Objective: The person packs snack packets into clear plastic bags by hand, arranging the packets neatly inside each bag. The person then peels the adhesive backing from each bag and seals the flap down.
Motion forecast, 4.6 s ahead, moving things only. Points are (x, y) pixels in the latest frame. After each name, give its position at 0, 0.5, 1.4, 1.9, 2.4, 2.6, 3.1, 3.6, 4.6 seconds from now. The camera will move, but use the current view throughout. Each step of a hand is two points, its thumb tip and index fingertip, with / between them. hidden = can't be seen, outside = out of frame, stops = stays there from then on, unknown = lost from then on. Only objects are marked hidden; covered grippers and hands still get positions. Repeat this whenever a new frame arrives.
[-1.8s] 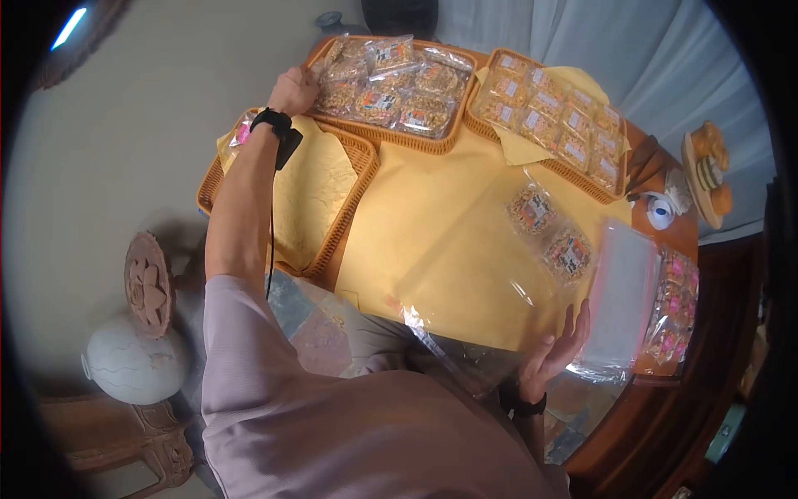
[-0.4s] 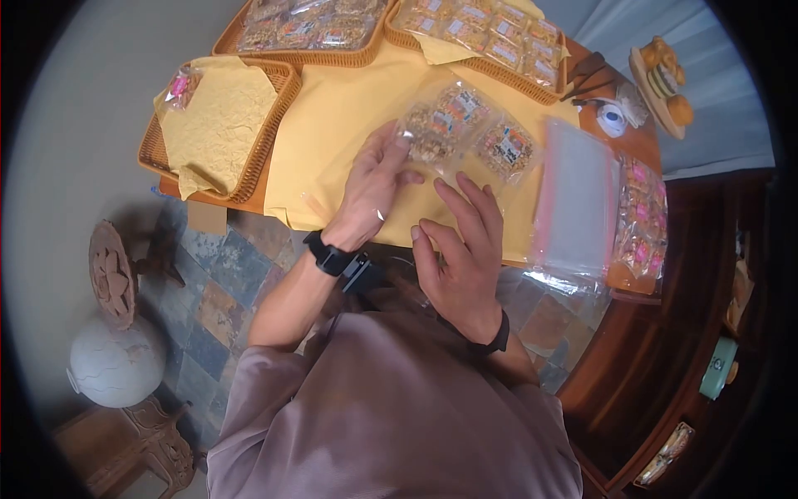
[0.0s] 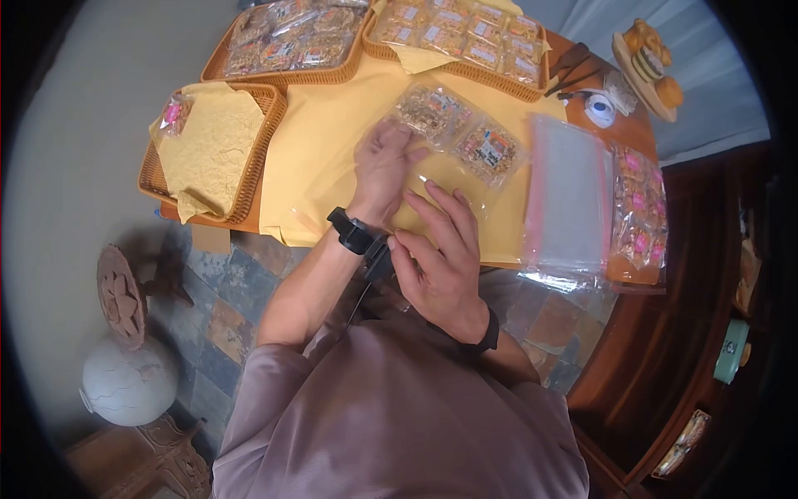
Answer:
clear plastic bag with adhesive flap: (405, 181) (416, 175) (421, 173) (409, 183) stops
wrapped nut snack packet: (426, 112) (447, 108) (456, 114) stops
left hand: (405, 123)/(405, 117) (428, 123)/(413, 112) (420, 205)/(433, 188) (314, 302)/(316, 291) (296, 282)/(299, 276) (301, 276)/(301, 268) (321, 260)/(291, 248) (321, 259)/(290, 247) (316, 249)/(293, 255)
right hand: (399, 241)/(405, 236) (394, 241)/(399, 230) (513, 281)/(555, 207) unknown

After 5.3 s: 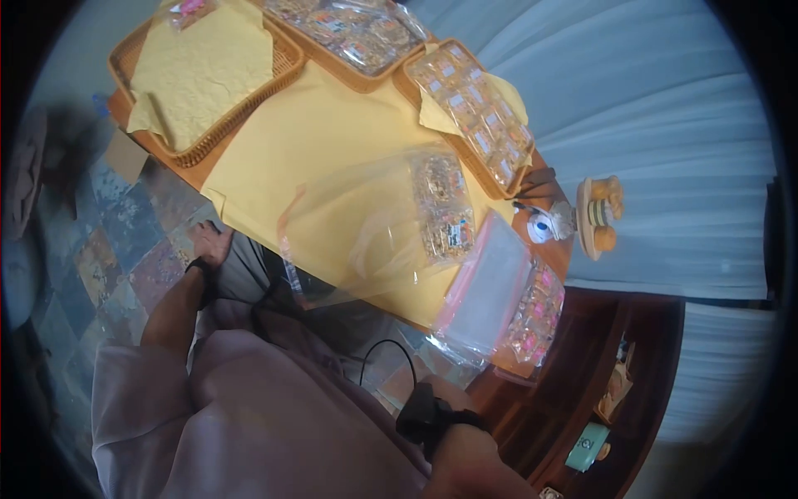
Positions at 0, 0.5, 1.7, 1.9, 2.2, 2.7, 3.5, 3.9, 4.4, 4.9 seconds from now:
left hand: (232, 229)/(212, 224) (247, 231)/(222, 221) (270, 246)/(263, 231) (274, 249)/(269, 233) (271, 248)/(267, 234) (263, 239)/(251, 240) (286, 350)/(298, 331) (435, 291)/(455, 261) (438, 272)/(455, 232) (435, 266)/(434, 238)
right hand: outside outside (592, 371)/(653, 315) (590, 349)/(644, 287) (590, 316)/(631, 252) (579, 272)/(604, 209) (508, 263)/(505, 228) (493, 286)/(496, 239) (459, 277)/(482, 236) (456, 276)/(481, 247)

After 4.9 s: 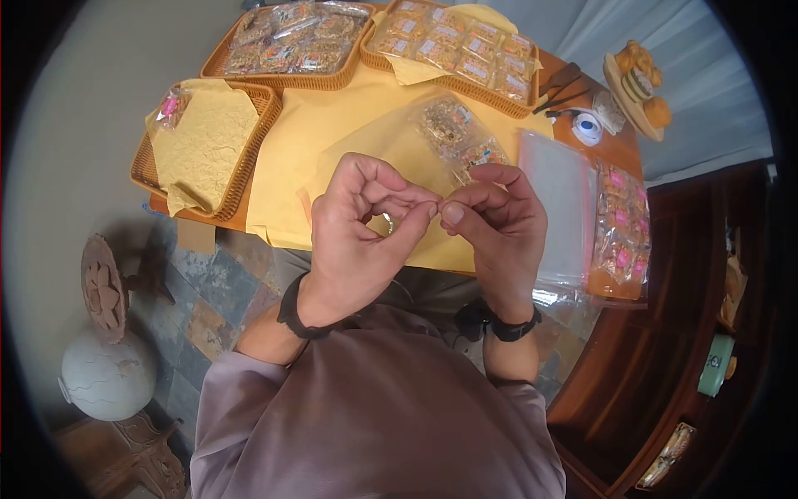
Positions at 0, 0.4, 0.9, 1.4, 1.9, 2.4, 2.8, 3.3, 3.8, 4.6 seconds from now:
left hand: (425, 208)/(400, 181) (422, 195)/(396, 176) (437, 200)/(411, 160) (433, 199)/(402, 162) (431, 196)/(394, 175) (424, 195)/(379, 184) (428, 189)/(398, 171) (427, 198)/(400, 175) (469, 267)/(463, 252) (430, 315)/(421, 297)
right hand: (450, 210)/(474, 169) (445, 212)/(466, 171) (463, 201)/(500, 146) (464, 197)/(505, 155) (461, 197)/(501, 160) (453, 202)/(493, 173) (464, 204)/(503, 170) (458, 205)/(501, 172) (578, 192)/(570, 178) (613, 480)/(624, 461)

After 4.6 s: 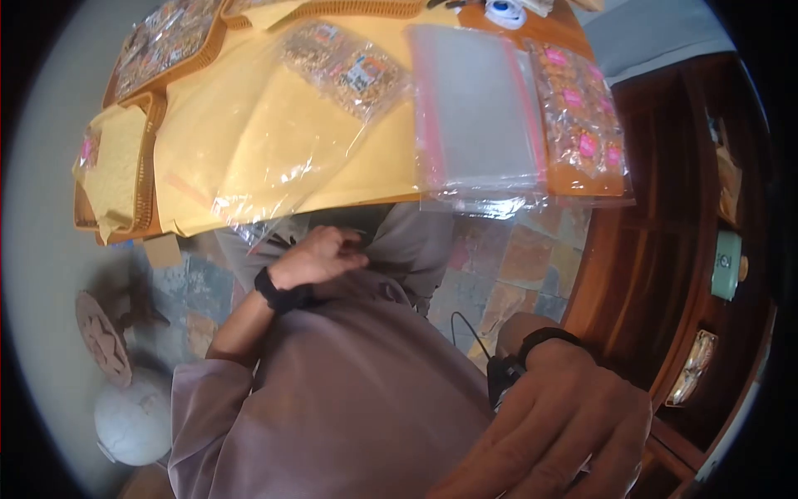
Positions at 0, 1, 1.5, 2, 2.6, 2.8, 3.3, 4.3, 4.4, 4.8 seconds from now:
left hand: (364, 259)/(354, 241) (211, 308)/(220, 295) (223, 294)/(229, 281) (294, 201)/(299, 185) (239, 236)/(243, 235) (231, 229)/(242, 227) (340, 265)/(351, 265) (376, 248)/(369, 240) (370, 251)/(356, 224) (406, 402)/(441, 358)

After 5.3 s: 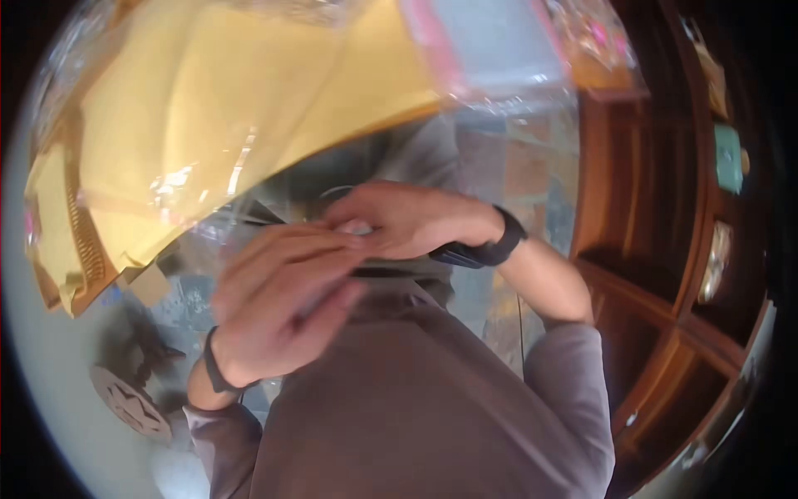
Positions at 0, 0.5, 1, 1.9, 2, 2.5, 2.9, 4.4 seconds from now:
clear plastic bag with adhesive flap: (212, 119) (212, 119) (212, 119) (231, 84) (238, 88) (236, 95) (273, 98) hidden
left hand: (352, 287)/(351, 256) (482, 309)/(508, 302) (382, 376)/(406, 375) (120, 195)/(112, 175) (138, 215)/(126, 190) (82, 230)/(77, 190) unknown

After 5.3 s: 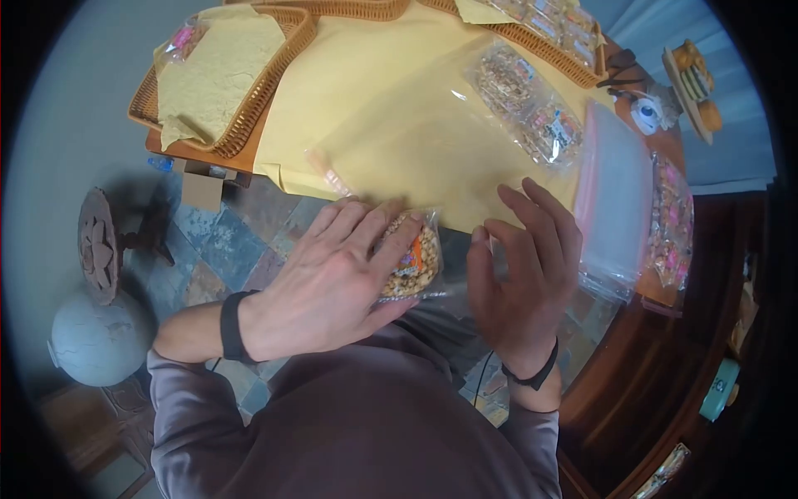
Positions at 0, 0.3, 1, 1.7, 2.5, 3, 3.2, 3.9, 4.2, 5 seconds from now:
clear plastic bag with adhesive flap: (449, 156) (460, 147) (458, 143) (467, 125) (455, 133) (458, 131) (455, 130) (454, 136) (456, 134) hidden
wrapped nut snack packet: (407, 256) (446, 189) (456, 111) (476, 84) (469, 80) stops
wrapped nut snack packet: hidden hidden hidden hidden hidden outside outside (261, 20) (325, 173) (391, 130)
left hand: (400, 295)/(418, 211) (449, 226)/(444, 146) (470, 167)/(463, 101) (467, 177)/(480, 123) (351, 118)/(355, 89) outside outside (243, 41)/outside (310, 209)/(324, 142) (372, 162)/(397, 102)
right hand: (486, 237)/(493, 229) (495, 241)/(504, 236) (469, 250)/(485, 237) (517, 185)/(572, 151) (516, 191)/(568, 153) (514, 190)/(568, 153) (515, 186)/(570, 153) stops

